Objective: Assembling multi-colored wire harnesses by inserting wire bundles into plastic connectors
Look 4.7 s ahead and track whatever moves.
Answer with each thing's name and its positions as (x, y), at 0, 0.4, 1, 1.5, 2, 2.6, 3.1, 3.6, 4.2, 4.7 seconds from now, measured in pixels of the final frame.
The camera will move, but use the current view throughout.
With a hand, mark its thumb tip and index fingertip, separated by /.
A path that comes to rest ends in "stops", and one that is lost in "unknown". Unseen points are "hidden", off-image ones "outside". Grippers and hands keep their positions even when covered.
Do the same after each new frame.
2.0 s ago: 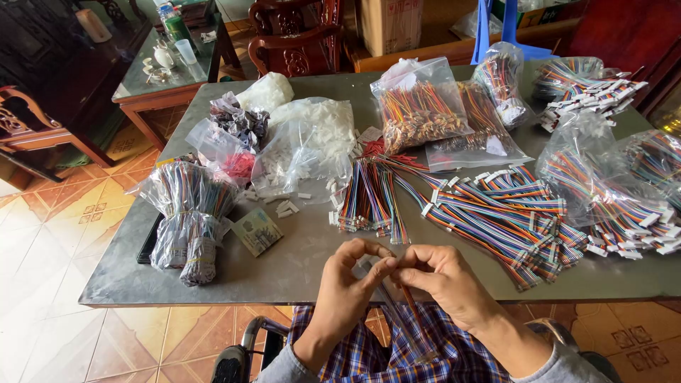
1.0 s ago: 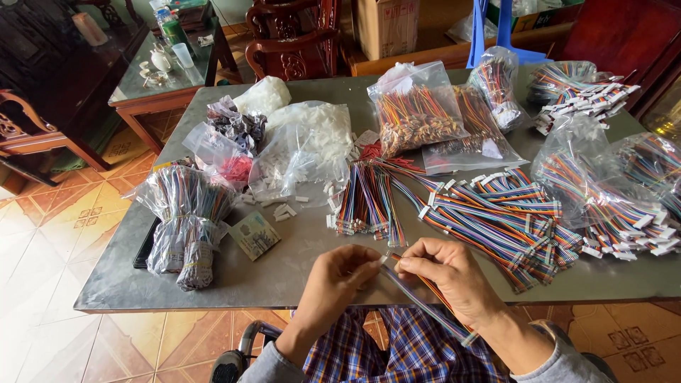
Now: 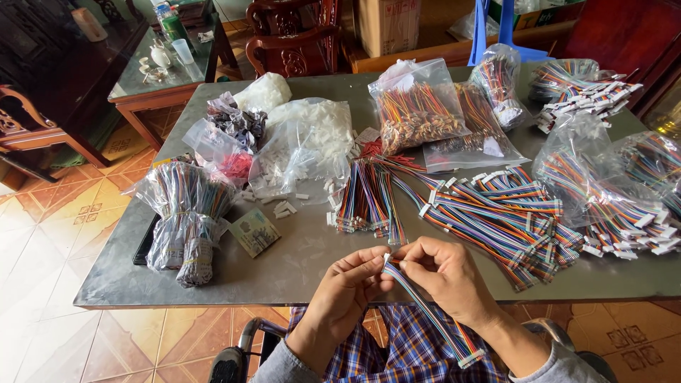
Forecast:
rainbow ribbon wire harness: (434, 306) (439, 314) (434, 305) (432, 309) (484, 240) (475, 221) stops
rainbow ribbon wire harness: (390, 210) (390, 210) (390, 210) (390, 210) (390, 210) (393, 215) (392, 216) (394, 225) stops
left hand: (380, 260)/(387, 251) (391, 268)/(390, 255) (385, 264)/(384, 251) (386, 265)/(387, 254) (374, 249)/(373, 237) (391, 253)/(393, 258) (392, 257)/(383, 268) (389, 272)/(394, 276) stops
right hand: (402, 263)/(405, 273) (405, 264)/(409, 277) (396, 264)/(403, 278) (396, 263)/(404, 277) (436, 202)/(444, 185) (402, 245)/(405, 237) (393, 252)/(393, 254) (390, 271)/(390, 273) (393, 269)/(394, 272) (395, 267)/(397, 273)

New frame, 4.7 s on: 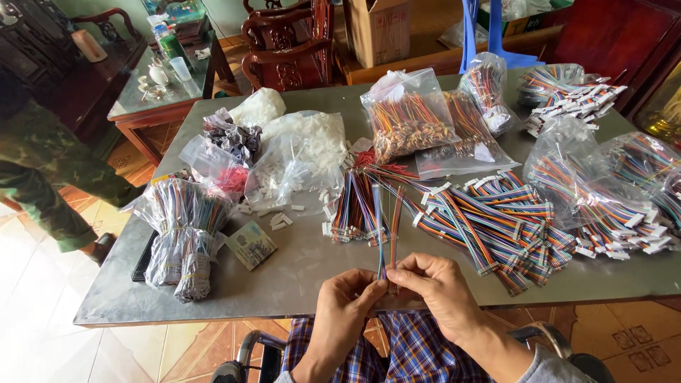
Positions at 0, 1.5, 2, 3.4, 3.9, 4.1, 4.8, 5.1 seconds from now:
rainbow ribbon wire harness: (387, 234) (402, 244) (417, 275) (398, 286) (425, 286) (424, 288) (418, 279) (416, 274)
small white plastic connector: hidden hidden hidden hidden hidden hidden (343, 279) (363, 260)
left hand: (385, 281)/(390, 287) (392, 291)/(392, 298) (404, 325)/(405, 331) (377, 259)/(377, 266) (324, 239)/(325, 234) (316, 250)/(317, 233) (365, 266)/(373, 259) (368, 259)/(370, 259)
right hand: (389, 274)/(390, 280) (385, 282)/(379, 276) (406, 253)/(403, 248) (384, 271)/(384, 279) (395, 262)/(393, 268) (394, 264)/(393, 270) (391, 265)/(395, 277) (395, 267)/(402, 278)

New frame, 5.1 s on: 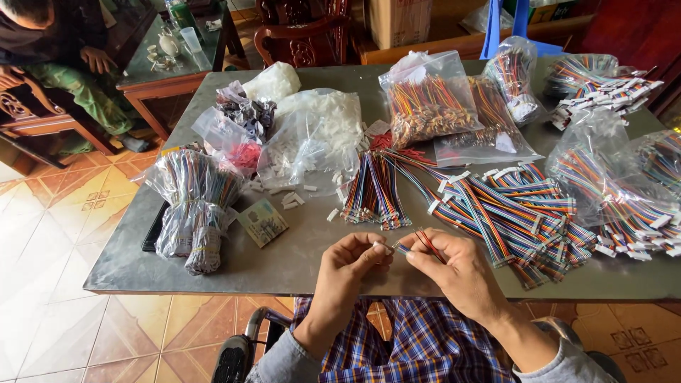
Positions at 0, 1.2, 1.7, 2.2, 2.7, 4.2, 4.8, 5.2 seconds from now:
rainbow ribbon wire harness: (434, 264) (425, 266) (429, 267) (433, 268) (431, 263) (415, 266) (405, 266) (425, 267)
small white plastic connector: (378, 246) (389, 251) (394, 253) (395, 255) (394, 252) (390, 244) (386, 244) (431, 209)
left hand: (383, 245)/(385, 245) (386, 246)/(393, 238) (388, 259)/(397, 241) (390, 260)/(396, 248) (392, 256)/(394, 248) (386, 245)/(389, 261) (382, 247)/(382, 264) (430, 305)/(421, 319)
right hand: (411, 255)/(418, 267) (404, 263)/(414, 272) (412, 263)/(428, 280) (405, 264)/(416, 278) (402, 257)/(413, 276) (396, 258)/(394, 273) (389, 257)/(392, 273) (431, 228)/(415, 233)

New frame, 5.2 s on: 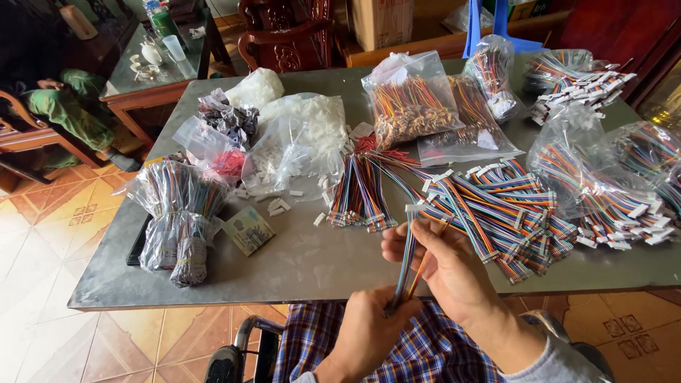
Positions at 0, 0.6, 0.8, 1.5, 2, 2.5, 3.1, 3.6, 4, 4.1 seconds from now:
rainbow ribbon wire harness: (411, 266) (390, 260) (403, 272) (410, 309) (421, 293) (425, 284) (426, 300) (435, 303) (427, 305) (427, 305)
small white plastic connector: (415, 209) (382, 194) (394, 212) hidden hidden (381, 255) stops
left hand: (419, 303)/(410, 317) (411, 295)/(412, 307) (425, 314)/(424, 328) (386, 256)/(378, 266) (376, 264)/(384, 254) (377, 256)/(379, 249) (373, 251)/(379, 244) (381, 259)/(383, 245) stops
right hand: (414, 227)/(399, 232) (396, 257)/(392, 257) (411, 236)/(409, 234) (387, 269)/(392, 279) (395, 255)/(395, 262) (400, 251)/(398, 257) (396, 255)/(395, 264) (400, 253)/(405, 266) stops

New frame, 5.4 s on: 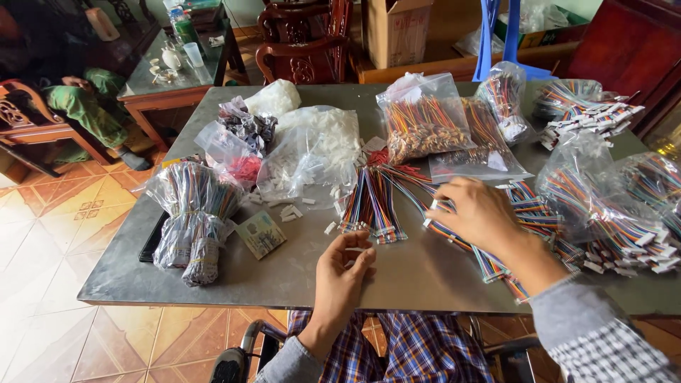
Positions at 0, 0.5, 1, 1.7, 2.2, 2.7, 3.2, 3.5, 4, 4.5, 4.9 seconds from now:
rainbow ribbon wire harness: (383, 206) (385, 208) (388, 229) (415, 251) (424, 280) (423, 316) (416, 288) (440, 297) (434, 276) (424, 275) (424, 275)
small white plastic connector: (435, 203) (448, 196) stops
small white plastic connector: (330, 228) (330, 228) (330, 228) (330, 228) (330, 228) (330, 228) (330, 228) (330, 228) (360, 244) (390, 260) (392, 262)
left hand: (372, 250)/(371, 240) (375, 245)/(380, 246) (391, 275)/(391, 283) (402, 297)/(399, 308) (408, 329)/(404, 335) (411, 271)/(405, 270) (395, 260)/(392, 271) (346, 232)/(324, 219) (357, 248)/(363, 251) (386, 258)/(392, 251) (388, 260)/(393, 253)
right hand: (428, 214)/(437, 203) (395, 224)/(402, 228) (391, 274)/(393, 271) (393, 292)/(389, 283) (410, 262)/(414, 266) (400, 280)/(404, 292) (398, 271)/(392, 276) (407, 264)/(406, 273) (406, 266)/(412, 278) (406, 270)/(413, 284) (407, 272)/(412, 281)

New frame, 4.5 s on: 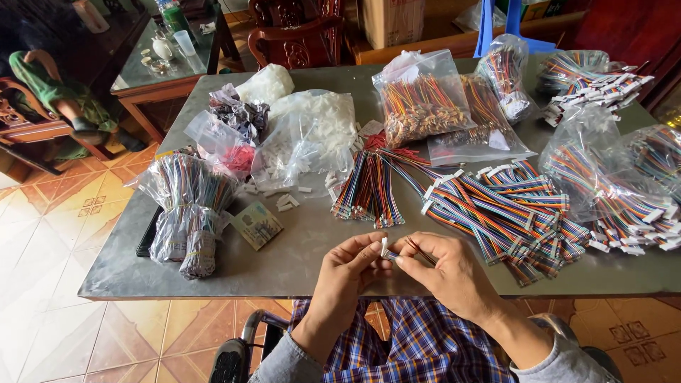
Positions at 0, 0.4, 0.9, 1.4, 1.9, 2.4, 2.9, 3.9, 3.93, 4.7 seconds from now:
rainbow ribbon wire harness: (417, 262) (418, 262) (421, 261) (423, 261) (419, 257) (419, 258) (414, 258) (407, 259) (407, 259) (393, 233)
small white plastic connector: (384, 247) (386, 249) (388, 252) (389, 253) (389, 250) (389, 251) (388, 251) (387, 243) (387, 243) (373, 181)
left hand: (380, 246)/(387, 237) (382, 248)/(387, 240) (384, 251)/(389, 242) (387, 258)/(390, 245) (386, 255)/(388, 246) (385, 255)/(389, 246) (384, 255)/(387, 243) (384, 245)/(387, 258) (382, 243)/(385, 258) (407, 275)/(387, 293)
right hand: (400, 257)/(407, 271) (401, 259)/(407, 268) (402, 259)/(420, 274) (405, 260)/(422, 276) (397, 255)/(411, 272) (396, 254)/(406, 271) (398, 262)/(416, 272) (391, 256)/(393, 270) (390, 256)/(390, 269) (396, 268)/(398, 270)

